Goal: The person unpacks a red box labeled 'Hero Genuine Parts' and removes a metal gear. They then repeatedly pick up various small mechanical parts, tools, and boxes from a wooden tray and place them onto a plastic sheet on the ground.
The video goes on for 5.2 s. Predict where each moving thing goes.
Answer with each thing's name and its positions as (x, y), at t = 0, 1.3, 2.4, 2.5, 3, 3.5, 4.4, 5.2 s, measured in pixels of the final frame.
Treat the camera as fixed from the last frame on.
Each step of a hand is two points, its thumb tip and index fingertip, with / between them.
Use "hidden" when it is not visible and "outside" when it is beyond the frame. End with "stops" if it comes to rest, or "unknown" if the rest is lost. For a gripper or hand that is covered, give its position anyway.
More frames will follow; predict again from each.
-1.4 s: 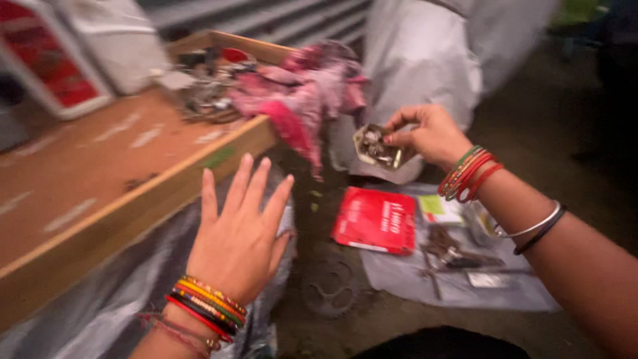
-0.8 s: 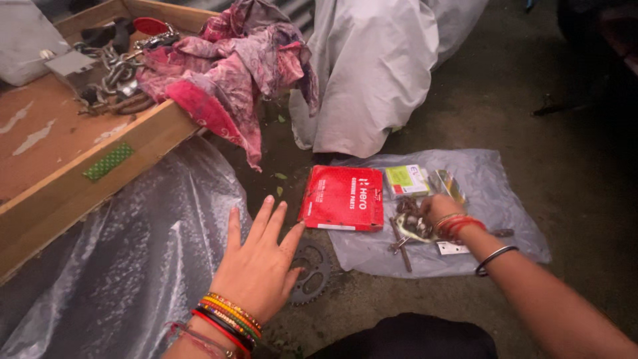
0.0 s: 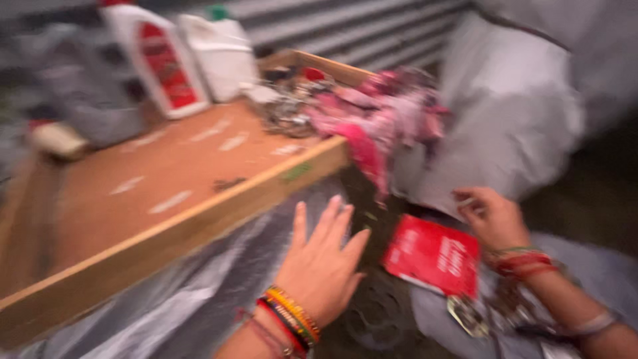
bunch of small dark screws: (228, 184) (223, 194) (253, 167) (257, 166) (236, 167) (280, 165) (380, 161) hidden
left hand: (359, 278)/(364, 227) (206, 249)/(178, 220) (216, 243)/(191, 215) (216, 243)/(191, 216) (217, 241)/(196, 220) (219, 238)/(197, 216) (310, 257)/(316, 201) (431, 316)/(433, 278)
right hand: (464, 211)/(459, 194) (240, 199)/(231, 192) (267, 158)/(261, 151) (270, 162)/(264, 154) (242, 184)/(237, 171) (268, 178)/(260, 176) (387, 158)/(377, 152) (491, 299)/(488, 295)

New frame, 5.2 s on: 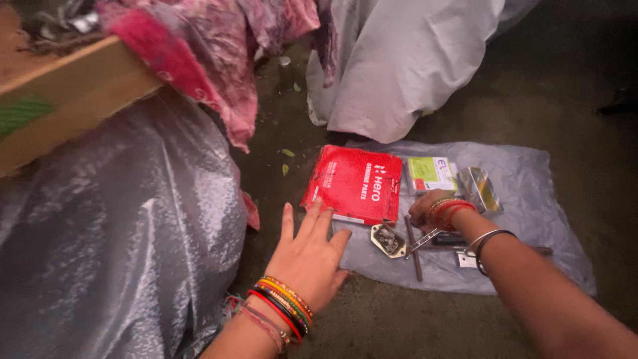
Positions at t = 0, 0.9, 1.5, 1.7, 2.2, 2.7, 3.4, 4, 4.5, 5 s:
left hand: (344, 277)/(346, 229) (350, 272)/(349, 222) outside outside outside outside outside outside outside outside
right hand: (427, 225)/(425, 221) (402, 168)/(400, 163) (169, 82)/(141, 47) (45, 58)/(35, 29) (145, 111)/(129, 93) (151, 95)/(143, 72) (114, 87)/(130, 76) (8, 97)/(31, 81) (40, 87)/(31, 87) outside

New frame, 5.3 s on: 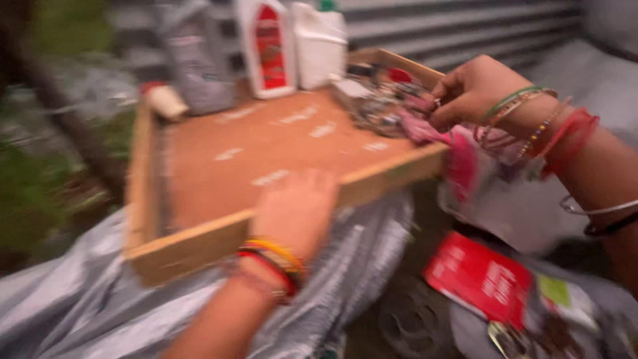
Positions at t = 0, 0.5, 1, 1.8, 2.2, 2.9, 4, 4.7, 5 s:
left hand: (323, 196)/(325, 184) (414, 274)/(434, 223) (430, 304)/(449, 262) (369, 209)/(367, 144) (306, 230)/(278, 213) (309, 234)/(287, 216) (312, 240)/(301, 194) (309, 237)/(297, 199) (309, 237)/(297, 199)
right hand: (436, 125)/(435, 114) (550, 266)/(556, 270) (558, 321)/(559, 313) (484, 156)/(481, 144) (393, 161)/(403, 111) (349, 185)/(362, 178) (350, 185)/(347, 171) (345, 181)/(348, 171) (344, 180)/(347, 171)

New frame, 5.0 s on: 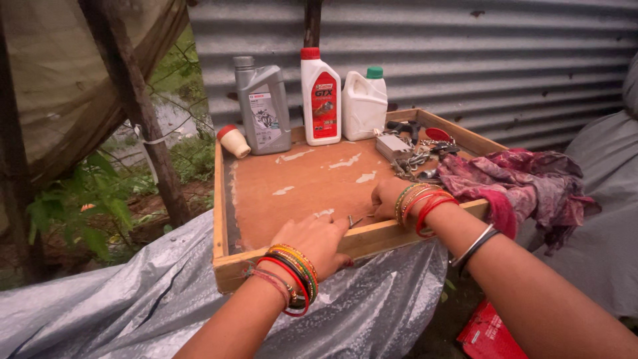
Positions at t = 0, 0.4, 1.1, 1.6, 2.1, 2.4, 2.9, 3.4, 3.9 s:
small silver fasteners: (372, 213) (421, 222) (524, 240) hidden hidden hidden hidden hidden hidden
left hand: (348, 264)/(339, 230) (347, 262)/(340, 229) (402, 279)/(426, 228) outside/(512, 328) outside/(503, 332) outside/(511, 319) (399, 258)/(397, 192) (379, 259)/(368, 229) (380, 255)/(372, 228)
right hand: (380, 219)/(383, 211) (389, 197)/(394, 202) (532, 248)/(534, 254) outside outside (617, 335)/(619, 328) (431, 201)/(427, 187) (392, 221)/(386, 211) (431, 209)/(429, 212)

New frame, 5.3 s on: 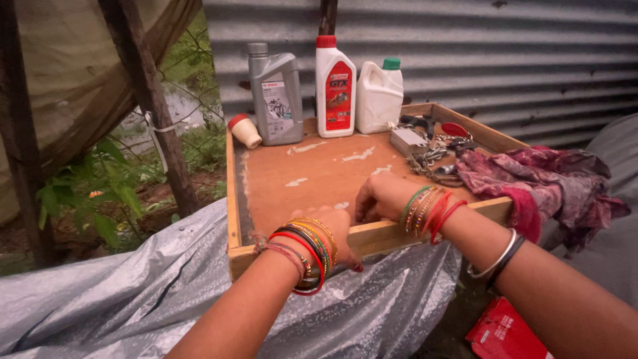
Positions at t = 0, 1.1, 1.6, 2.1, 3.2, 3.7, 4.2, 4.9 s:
left hand: (358, 274)/(341, 234) (358, 273)/(338, 237) (358, 272)/(339, 235) (358, 272)/(339, 232) (358, 273)/(338, 234) (360, 270)/(338, 231) (358, 271)/(338, 232) (425, 266)/(449, 197)
right hand: (371, 220)/(359, 217) (377, 216)/(377, 211) (374, 212)/(374, 207) (386, 213)/(376, 215) (384, 215)/(388, 216) (386, 206)/(395, 206) (390, 210)/(395, 207) (527, 193)/(524, 190)

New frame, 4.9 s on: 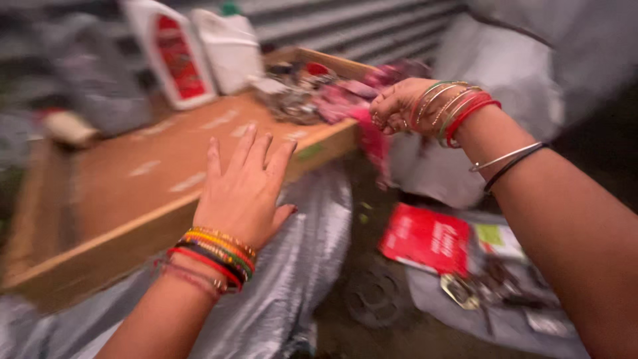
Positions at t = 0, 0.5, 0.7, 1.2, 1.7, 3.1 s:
left hand: (290, 213)/(289, 138) (429, 280)/(439, 236) (432, 285)/(440, 247) (419, 284)/(422, 243) (289, 205)/(270, 131) (248, 222)/(216, 186)
right hand: (378, 115)/(376, 114) (501, 249)/(504, 246) (503, 258)/(512, 255) (489, 218)/(490, 217) (358, 128)/(347, 120) (344, 125)/(337, 118)

